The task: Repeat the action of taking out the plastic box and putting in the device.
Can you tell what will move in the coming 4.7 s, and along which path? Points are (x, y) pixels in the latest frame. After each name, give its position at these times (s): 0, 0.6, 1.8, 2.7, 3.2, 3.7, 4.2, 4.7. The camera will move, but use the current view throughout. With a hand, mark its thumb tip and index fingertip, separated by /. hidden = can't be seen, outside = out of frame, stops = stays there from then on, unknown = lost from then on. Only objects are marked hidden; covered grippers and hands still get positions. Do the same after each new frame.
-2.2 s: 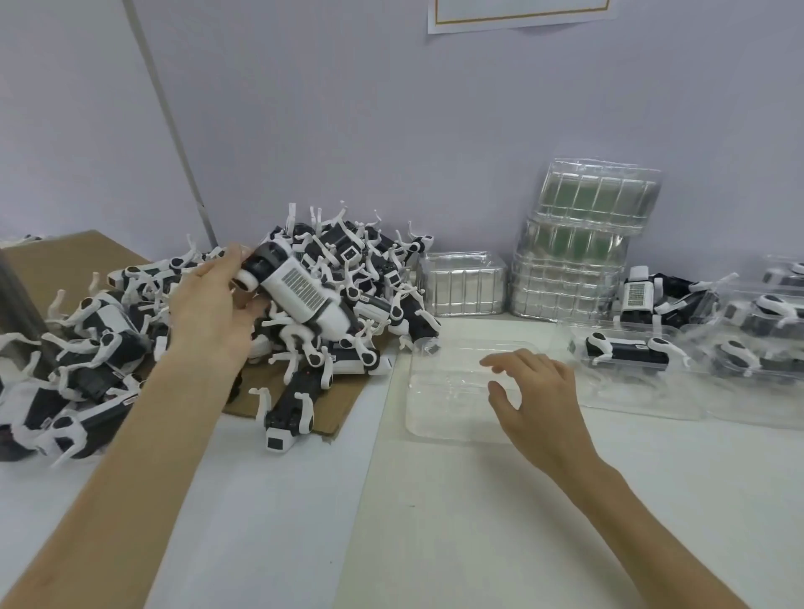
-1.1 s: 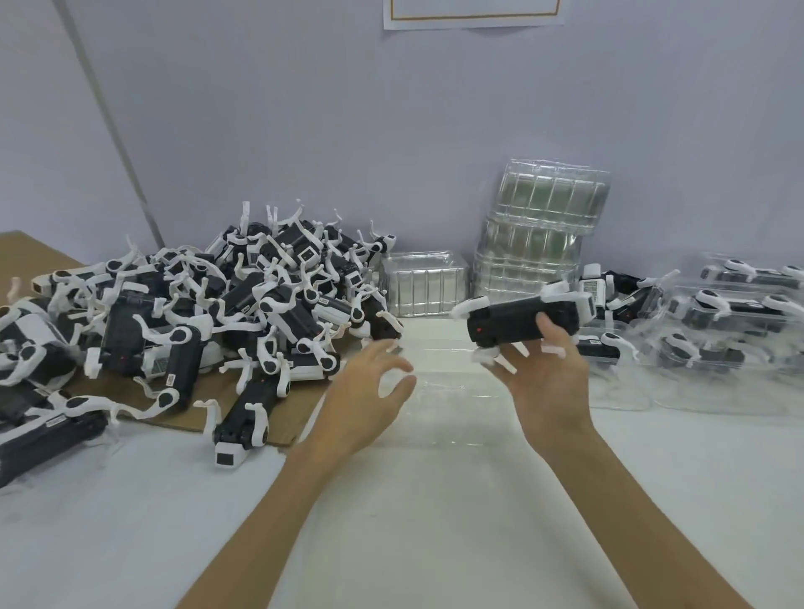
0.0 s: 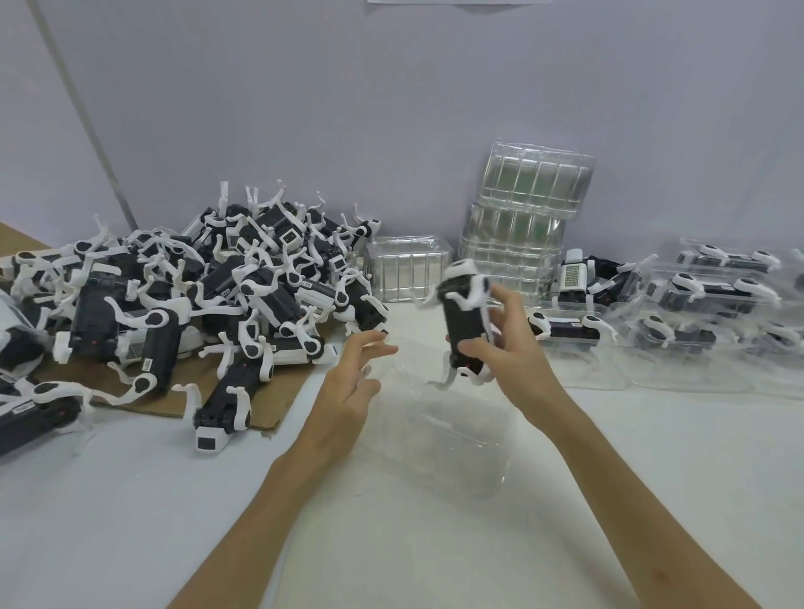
black and white robot dog: (466, 321) (441, 379) (431, 359) (416, 346) (389, 333) (421, 340) (402, 354) (431, 362)
clear plastic tray: (437, 427) (445, 429) (430, 365) (416, 354) (389, 344) (419, 350) (409, 359) (436, 374)
left hand: (373, 390)/(389, 341) (377, 380)/(410, 346) (393, 358)/(367, 333) (393, 376)/(351, 326) (373, 355)/(314, 329) (404, 366)/(344, 317) (351, 348)/(331, 331) (325, 352)/(321, 339)
right hand: (463, 345)/(474, 292) (471, 358)/(441, 361) (467, 334)/(476, 322) (446, 350)/(469, 299) (419, 405)/(387, 362) (416, 406)/(408, 378) (398, 403)/(397, 355) (424, 379)/(403, 364)

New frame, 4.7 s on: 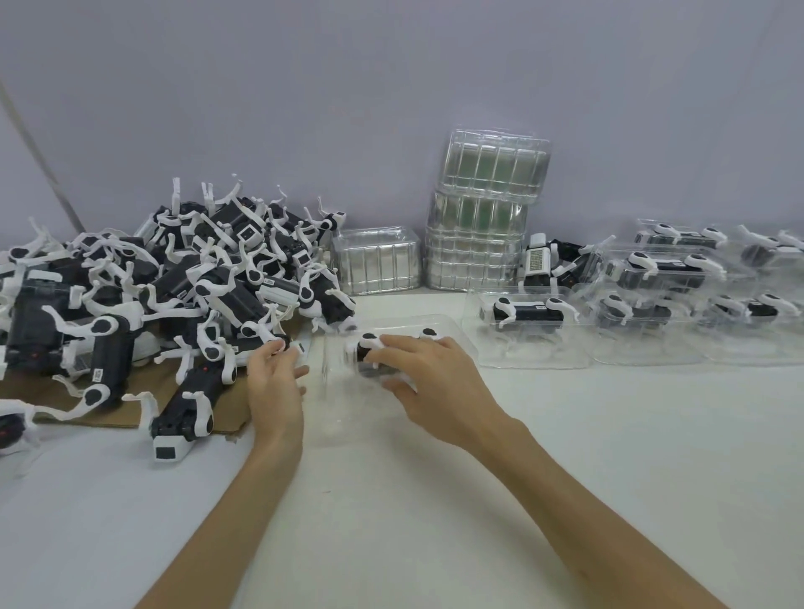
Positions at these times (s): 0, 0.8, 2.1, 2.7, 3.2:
black and white robot dog: (392, 353) (586, 268) (642, 269) stops
clear plastic tray: (396, 364) (586, 276) (640, 279) stops
left hand: (288, 350)/(284, 337) (289, 353)/(281, 345) (348, 385)/(361, 369) (373, 411)/(378, 411) (378, 417)/(381, 414)
right hand: (389, 370)/(368, 356) (582, 296)/(567, 274) (382, 319)/(383, 281) (371, 287)/(367, 242) (354, 254)/(375, 217)

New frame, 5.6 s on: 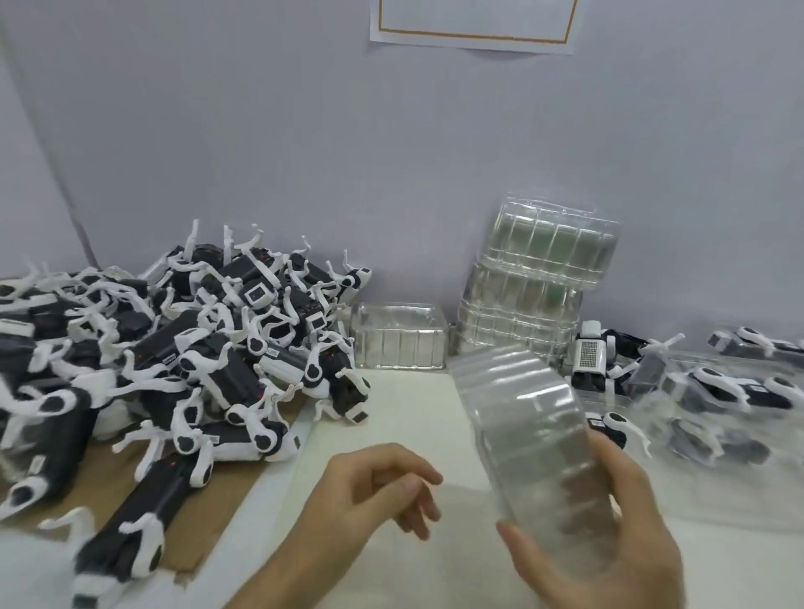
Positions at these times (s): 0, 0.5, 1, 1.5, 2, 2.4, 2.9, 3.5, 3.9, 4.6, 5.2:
clear plastic tray: hidden (421, 533) (431, 569) (428, 569) (451, 540) (452, 517) (444, 566) (447, 549) (635, 475) (446, 333) (460, 397)
clear plastic tray: hidden (419, 514) (429, 547) (422, 544) (445, 518) (446, 499) (438, 542) (439, 529) (292, 448) (301, 499) (352, 519)
clear plastic tray: hidden (414, 514) (425, 546) (416, 544) (439, 519) (440, 500) (433, 544) (434, 528) (286, 448) (297, 503) (348, 523)

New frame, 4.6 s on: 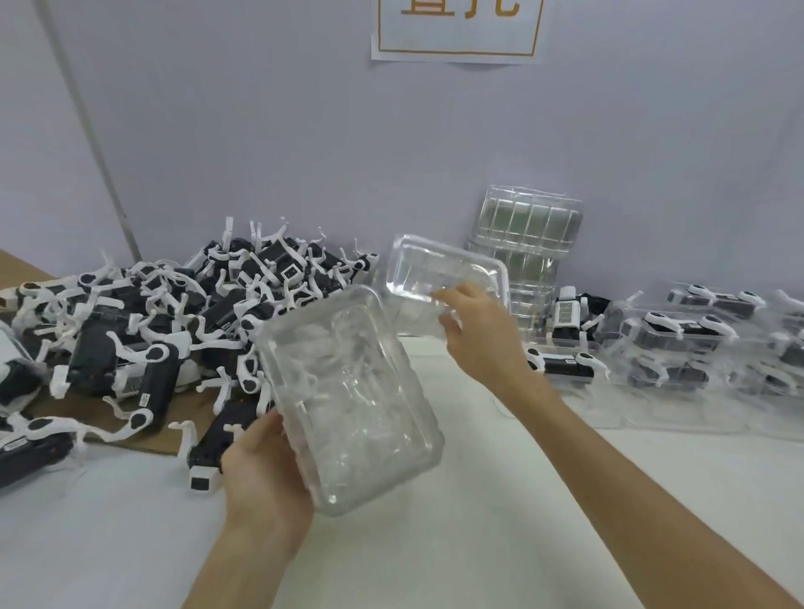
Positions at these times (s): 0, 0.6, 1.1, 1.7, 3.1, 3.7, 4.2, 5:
clear plastic tray: (446, 286) (458, 337) (445, 355) stops
clear plastic tray: (352, 397) (389, 404) (423, 390) (453, 399) (462, 392) (461, 401) (437, 431) (400, 285)
clear plastic tray: (349, 399) (383, 407) (424, 389) (454, 404) (459, 400) (254, 333) (264, 329) (319, 348)
left hand: (292, 409)/(317, 396) (319, 409)/(343, 402) (390, 389)/(412, 372) (443, 414)/(466, 399) (419, 399)/(449, 404) (252, 364)/(245, 371) (253, 382)/(241, 398) (298, 386)/(301, 394)
right hand: (446, 313)/(431, 291) (433, 346)/(429, 324) (473, 396)/(475, 392) (448, 426)/(458, 407) (467, 411)/(471, 392) (474, 444)/(477, 412) (454, 460)/(447, 433) (361, 324)/(359, 309)

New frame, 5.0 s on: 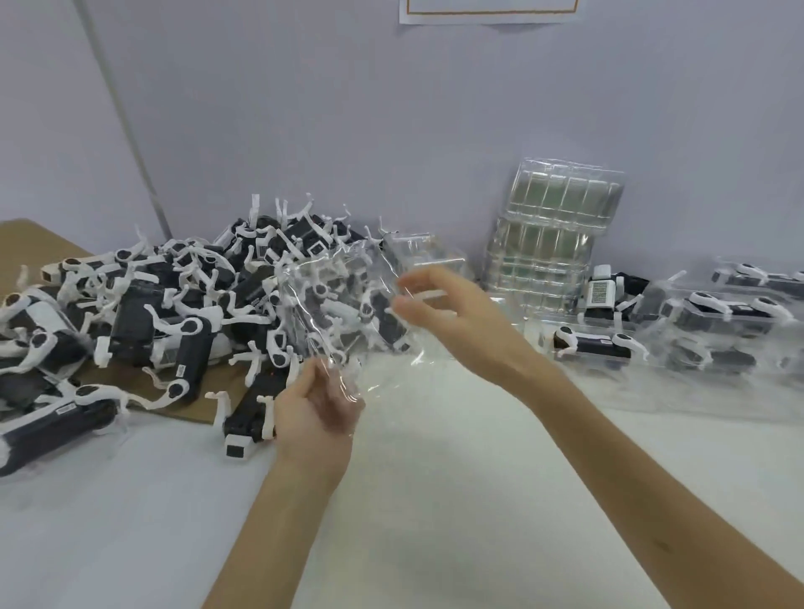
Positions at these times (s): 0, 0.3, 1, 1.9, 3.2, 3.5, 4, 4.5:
clear plastic tray: (352, 320) (442, 346) (485, 463) stops
black and white robot dog: (251, 414) (251, 414) (251, 414) (348, 409) (457, 331) (463, 338) (482, 345) (479, 341)
left hand: (328, 360)/(331, 367) (383, 383)/(391, 368) (257, 362)/(236, 339) (301, 374)/(315, 347) (408, 320)/(414, 366) (458, 384)/(441, 348) (438, 350)/(447, 348) (432, 342)/(447, 327)
right hand: (393, 297)/(390, 283) (500, 343)/(482, 307) (522, 369)/(507, 361) (538, 356)/(523, 350) (509, 355)/(490, 323) (520, 377)/(503, 321) (506, 365)/(512, 326) (509, 356)/(508, 324)

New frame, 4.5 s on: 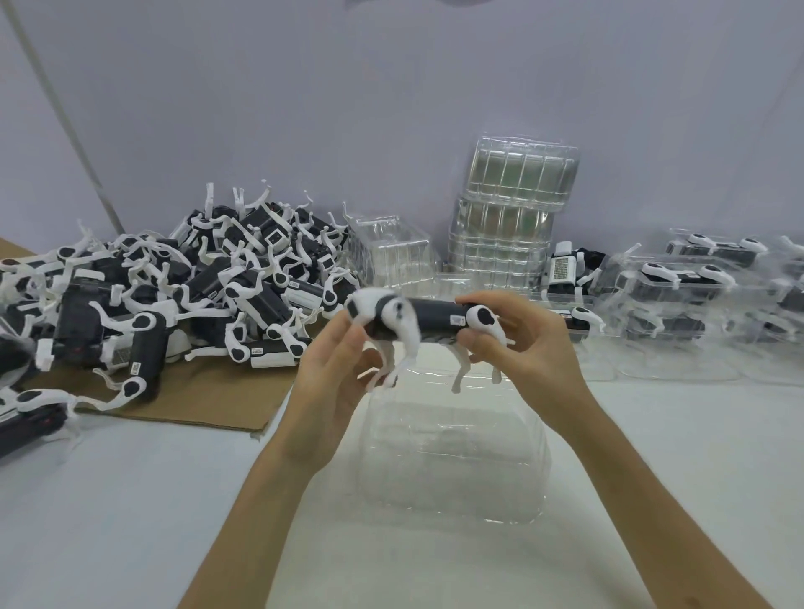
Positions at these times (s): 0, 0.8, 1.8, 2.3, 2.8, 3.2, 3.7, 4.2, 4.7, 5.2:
black and white robot dog: (425, 319) (475, 274) (611, 233) stops
black and white robot dog: (270, 354) (270, 354) (270, 354) (252, 349) (348, 286) (449, 311) (452, 320) (432, 340) (438, 330) (478, 330)
left hand: (375, 322)/(396, 308) (401, 382)/(412, 361) (380, 393)/(390, 356) (374, 385)/(354, 353) (332, 355)/(347, 342) (351, 319)/(364, 315) (380, 331)/(374, 299) (393, 352)/(368, 300) (416, 366)/(379, 296) (389, 342)/(398, 332)
right hand: (459, 333)/(458, 302) (498, 300)/(486, 304) (372, 316)/(369, 311) (295, 356)/(307, 335) (403, 238)/(389, 280) (511, 294)/(461, 315) (520, 303)/(498, 287) (472, 322)/(469, 295) (457, 342)/(478, 285) (488, 317)/(474, 300)

